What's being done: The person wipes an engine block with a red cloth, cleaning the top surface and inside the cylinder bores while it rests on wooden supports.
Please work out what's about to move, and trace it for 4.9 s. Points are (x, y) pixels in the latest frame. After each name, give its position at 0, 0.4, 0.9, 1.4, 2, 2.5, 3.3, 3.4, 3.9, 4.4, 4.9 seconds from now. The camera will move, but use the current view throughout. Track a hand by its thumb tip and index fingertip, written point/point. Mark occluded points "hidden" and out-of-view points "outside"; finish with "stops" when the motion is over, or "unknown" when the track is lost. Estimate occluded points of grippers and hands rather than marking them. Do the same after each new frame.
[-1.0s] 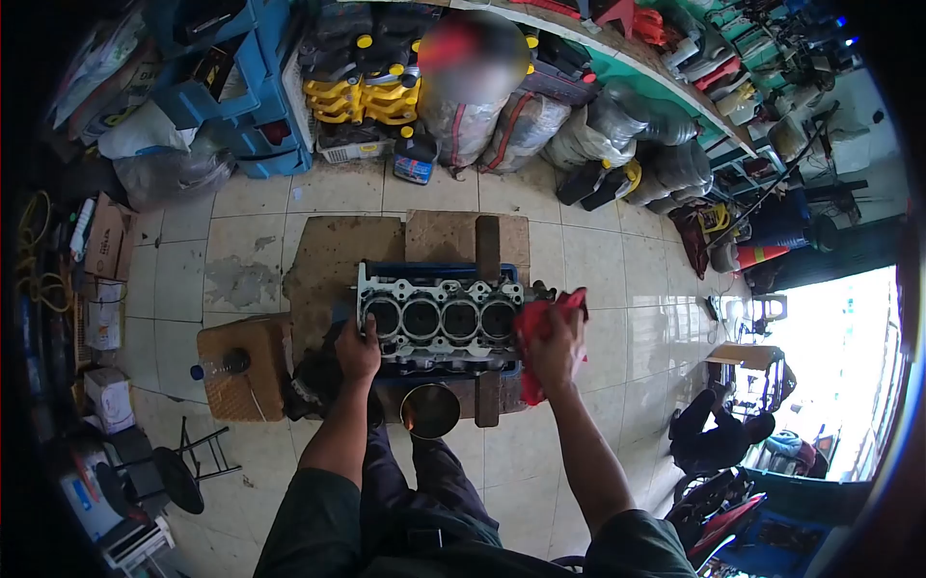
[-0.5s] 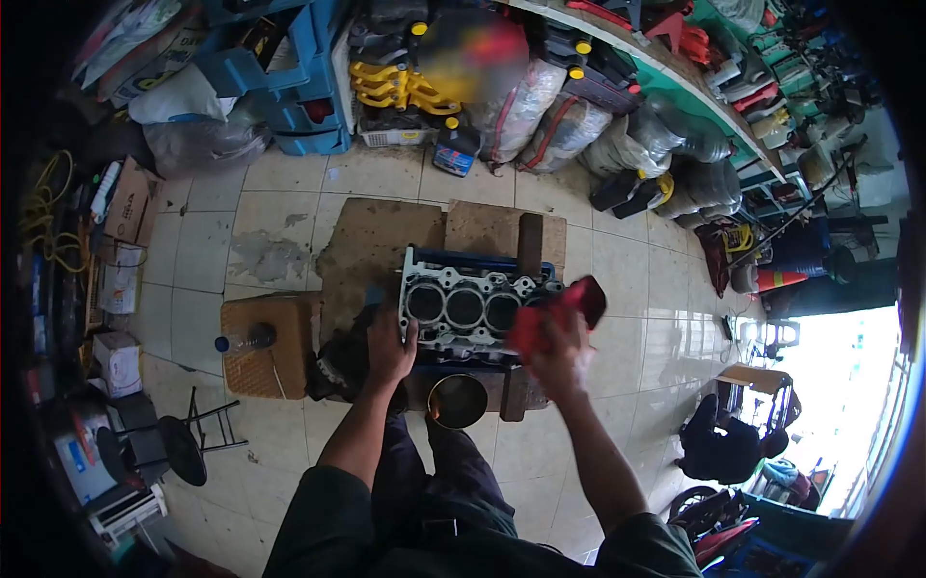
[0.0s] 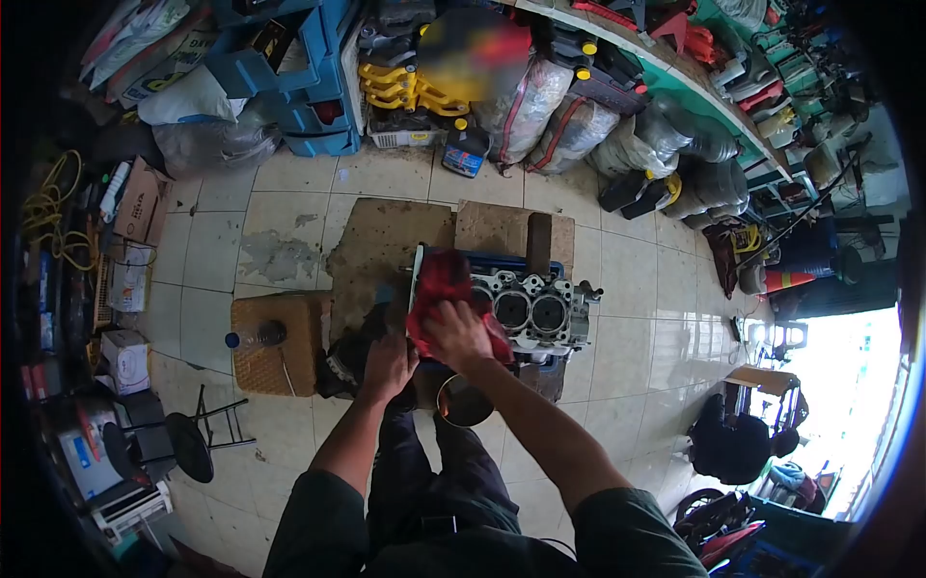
red cloth: (446, 301) (593, 323) (431, 309) (601, 329) (429, 319) (539, 332) (429, 243) (430, 266) (430, 337) (421, 379) (407, 368)
left hand: (417, 356)/(408, 345) (417, 350)/(405, 344) (418, 356)/(412, 343) (418, 350)/(405, 343) (414, 363)/(407, 339) (415, 365)/(404, 349) (411, 370)/(397, 346) (411, 367)/(395, 345) (393, 364)/(388, 350) (397, 355)/(401, 344) (401, 350)/(400, 344)
right hand: (434, 349)/(426, 324) (570, 353)/(575, 330) (409, 346)/(399, 320) (581, 364)/(586, 342) (423, 360)/(405, 337) (535, 374)/(521, 359) (403, 261)/(406, 231) (400, 273)/(405, 245) (402, 367)/(408, 333) (416, 372)/(430, 356) (422, 345)/(419, 349)

